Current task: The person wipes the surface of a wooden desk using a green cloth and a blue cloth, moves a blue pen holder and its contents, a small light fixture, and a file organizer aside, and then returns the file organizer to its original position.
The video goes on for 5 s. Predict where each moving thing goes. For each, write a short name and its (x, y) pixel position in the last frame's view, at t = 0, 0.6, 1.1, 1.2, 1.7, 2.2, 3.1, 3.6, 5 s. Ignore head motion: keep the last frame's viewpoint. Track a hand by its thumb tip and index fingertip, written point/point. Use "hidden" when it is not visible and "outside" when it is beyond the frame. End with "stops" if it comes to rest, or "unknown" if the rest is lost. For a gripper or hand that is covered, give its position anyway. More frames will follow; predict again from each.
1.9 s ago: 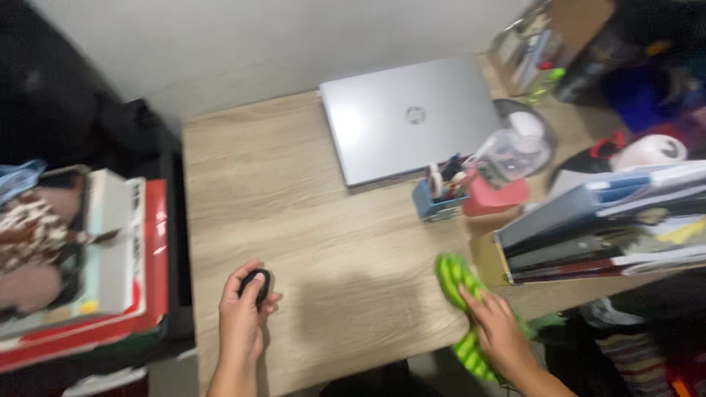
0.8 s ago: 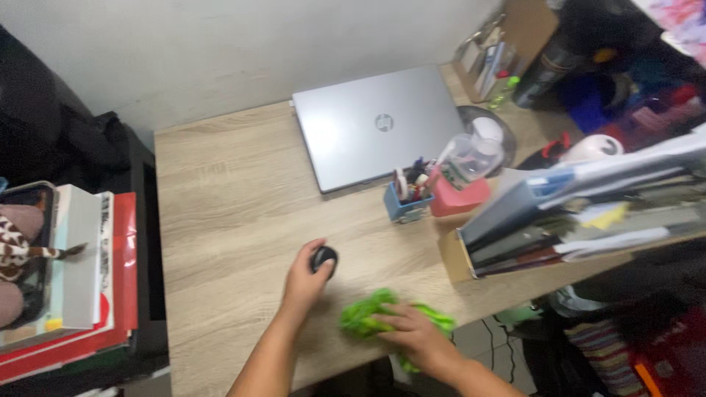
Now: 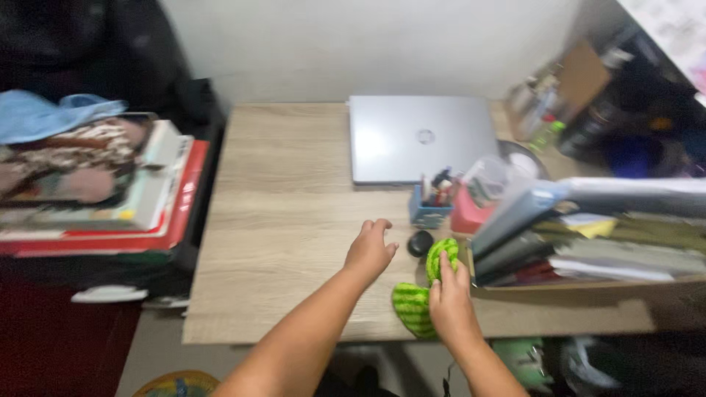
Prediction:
green striped cloth: (427, 291) (389, 281) (414, 262) stops
light blue cloth with dotted end: (50, 114) (50, 114) (51, 87) (33, 42) (272, 192) (307, 247) (272, 158) (265, 152) (336, 231)
left hand: (397, 245)/(389, 226) (167, 160)/(170, 150) outside outside (194, 87)/(192, 75) (268, 223)/(260, 204) (275, 247)/(261, 219) (259, 232)/(246, 205) (278, 187)/(270, 176)
right hand: (435, 281)/(444, 250) (345, 242)/(343, 223) (222, 205)/(225, 186) (202, 179)/(213, 145) (266, 130)/(269, 116) (273, 236)/(298, 203) (247, 141)/(250, 122) (237, 139)/(247, 119) (313, 219)/(333, 188)

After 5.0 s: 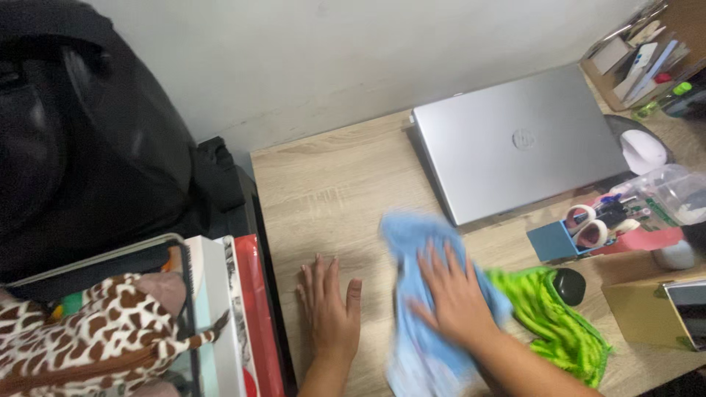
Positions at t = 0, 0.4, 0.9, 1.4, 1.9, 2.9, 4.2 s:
green striped cloth: (552, 323) (552, 323) (552, 323) (552, 323) (552, 323) (552, 323) (521, 269)
light blue cloth with dotted end: (436, 303) (364, 211) (374, 154) (306, 234) (439, 361) (419, 392) (587, 385)
left hand: (358, 278)/(331, 257) (367, 281)/(324, 255) (367, 282)/(327, 255) (353, 292)/(313, 262) (336, 305)/(310, 267) (418, 334)/(407, 306) (537, 300)/(527, 260)
right hand: (410, 303)/(425, 252) (341, 205)/(369, 163) (367, 127)/(410, 108) (293, 259)/(290, 216) (413, 386)/(401, 324) (381, 389)/(386, 336) (538, 381)/(532, 334)

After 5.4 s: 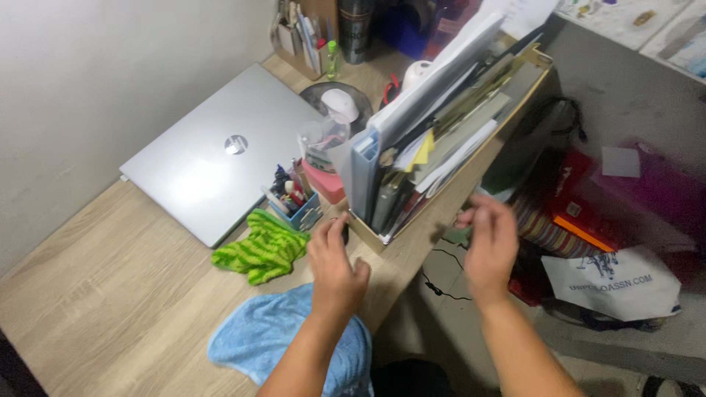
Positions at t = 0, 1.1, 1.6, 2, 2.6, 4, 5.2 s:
light blue cloth with dotted end: (281, 336) (531, 288) (460, 185) (515, 149) (520, 154) (162, 364) (180, 365)
tan file organizer full of papers: (441, 138) (423, 142) (395, 143) (419, 156) (341, 167) outside (34, 359)
left hand: (357, 260)/(339, 215) (398, 259)/(349, 206) (391, 256)/(348, 217) (392, 256)/(358, 209) (355, 309)/(319, 266) outside outside
right hand: (480, 211)/(472, 200) (518, 266)/(493, 249) (442, 166)/(439, 157) (462, 133)/(458, 124) (465, 105)/(450, 80) (109, 312)/(109, 292) outside/(150, 389)

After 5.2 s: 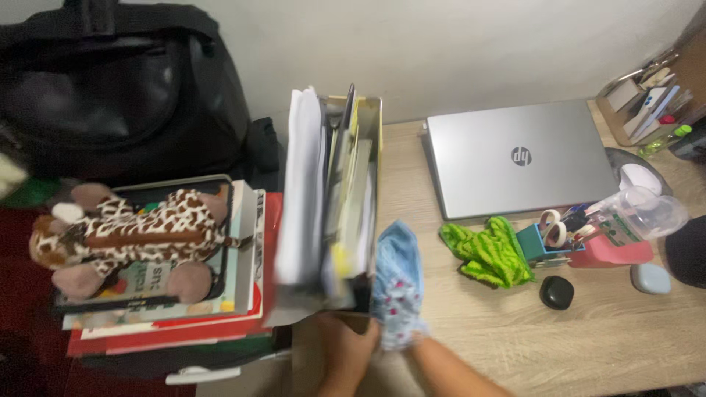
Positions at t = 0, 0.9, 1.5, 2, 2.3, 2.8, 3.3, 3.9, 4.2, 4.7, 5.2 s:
light blue cloth with dotted end: (397, 285) (260, 219) (330, 219) (347, 253) (358, 296) (346, 246) (327, 230) (341, 271) (376, 233) (357, 225) (365, 233)
tan file organizer full of papers: (331, 204) (367, 208) (362, 196) (384, 195) (378, 193) (319, 129) (285, 113) (284, 119) (284, 119) (285, 110) (280, 114)
left hand: (377, 317)/(340, 306) (201, 208)/(254, 174) (346, 235)/(375, 225) (359, 274)/(382, 272) (363, 306)/(372, 292) (326, 230)/(337, 219) (300, 215)/(310, 206) (331, 264)/(347, 260) (318, 235)/(323, 223) (320, 213)/(325, 202) (311, 212)/(314, 208)
right hand: (357, 296)/(357, 279) (440, 241)/(431, 219) (412, 183)/(401, 169) (420, 250)/(408, 240) (414, 271)/(408, 252) (381, 185)/(359, 192) (351, 169)/(333, 171) (369, 256)/(360, 235) (386, 234)/(382, 223) (340, 253)/(341, 248) (350, 235)/(353, 220)

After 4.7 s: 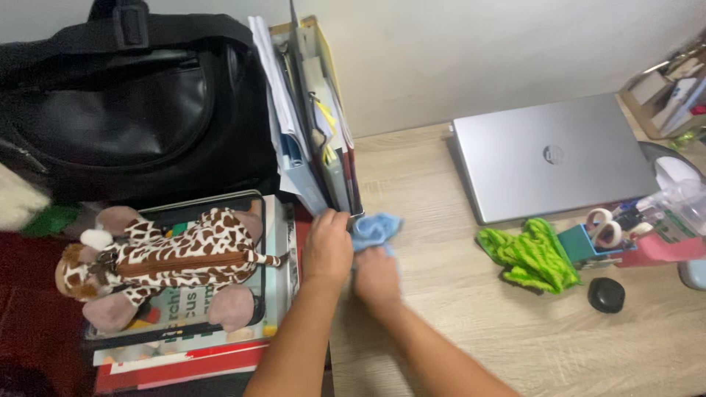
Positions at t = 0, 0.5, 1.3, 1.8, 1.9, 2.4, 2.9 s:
light blue cloth with dotted end: (375, 237) (384, 244) (386, 222) (371, 194) (383, 236) (403, 186) (378, 287)
right hand: (360, 267)/(360, 262) (369, 248)/(371, 232) (384, 226)/(376, 225) (359, 197)/(365, 194) (373, 245)/(378, 241) (376, 174)/(387, 168) (341, 314)/(353, 298)

